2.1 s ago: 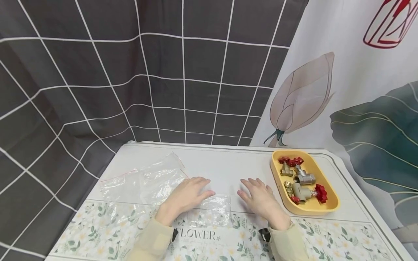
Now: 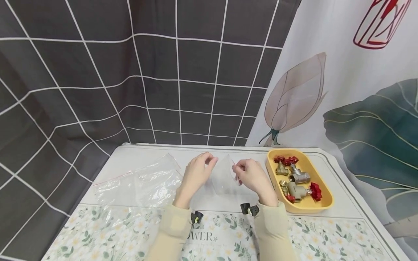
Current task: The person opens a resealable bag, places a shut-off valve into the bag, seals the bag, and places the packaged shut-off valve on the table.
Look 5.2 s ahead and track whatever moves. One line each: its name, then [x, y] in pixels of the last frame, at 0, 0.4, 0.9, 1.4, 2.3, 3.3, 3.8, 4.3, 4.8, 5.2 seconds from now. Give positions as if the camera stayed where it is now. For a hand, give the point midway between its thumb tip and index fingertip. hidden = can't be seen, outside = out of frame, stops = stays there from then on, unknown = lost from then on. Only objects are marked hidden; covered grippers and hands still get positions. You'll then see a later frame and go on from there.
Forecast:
small clear resealable bag: [221, 178] [223, 180] [222, 181] [220, 184] [217, 186] [218, 184] stops
left hand: [219, 161] [228, 172] [216, 176] [212, 179] [204, 178] [216, 172] [219, 175] stops
right hand: [236, 171] [233, 173] [234, 172] [233, 173] [231, 175] [230, 175] [233, 172] [247, 165] [275, 159] [286, 158]

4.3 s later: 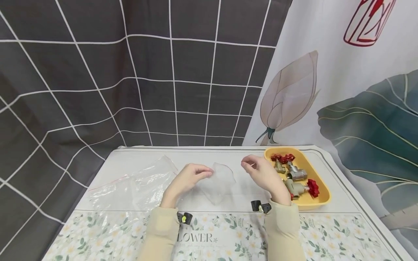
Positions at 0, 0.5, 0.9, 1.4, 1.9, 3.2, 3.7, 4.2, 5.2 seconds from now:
small brass shut-off valve with red handwheel: [278, 165] [278, 165] [278, 165] [278, 165] [276, 163] hidden [275, 161] [275, 154] [263, 132]
right hand: [245, 164] [272, 157] [282, 156] [283, 157] [281, 163] unknown

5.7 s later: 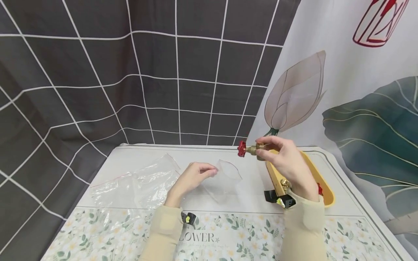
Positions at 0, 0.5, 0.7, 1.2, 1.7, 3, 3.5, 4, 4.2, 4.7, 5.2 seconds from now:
small brass shut-off valve with red handwheel: [251, 150] [239, 163] [238, 165] [233, 168] [226, 171] [222, 171] [221, 169] [222, 182] [223, 185] stops
left hand: [220, 172] [221, 171] [221, 171] [223, 171] [226, 174] [230, 173] [224, 168] [226, 172] [225, 174] [222, 175] [221, 173]
right hand: [259, 149] [246, 161] [245, 162] [238, 165] [231, 169] [225, 165] [234, 168] [235, 173] [236, 174] [238, 176] [241, 177]

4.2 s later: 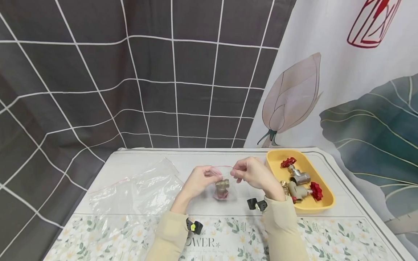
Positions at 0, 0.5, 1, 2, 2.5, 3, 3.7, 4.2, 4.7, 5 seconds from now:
right hand: [235, 176] [237, 178] [240, 179] [224, 176] [223, 175] [223, 176] [226, 176] stops

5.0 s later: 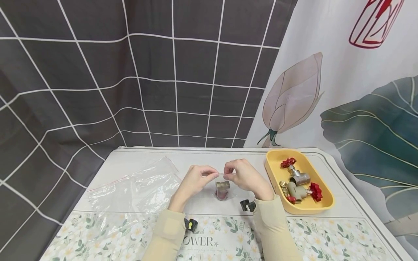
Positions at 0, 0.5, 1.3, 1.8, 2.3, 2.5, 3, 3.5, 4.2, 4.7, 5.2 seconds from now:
right hand: [228, 178] [229, 178] [231, 178] [233, 179] stops

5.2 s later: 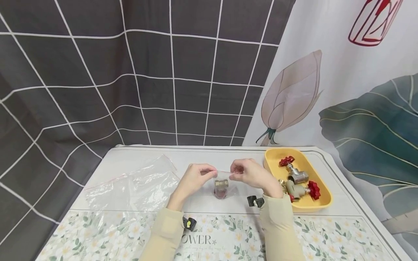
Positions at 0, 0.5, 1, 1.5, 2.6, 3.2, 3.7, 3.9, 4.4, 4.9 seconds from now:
right hand: [234, 177] [236, 176] [237, 177] [239, 176] [236, 176] [240, 178] [243, 179] [243, 179] [242, 179] [242, 176]

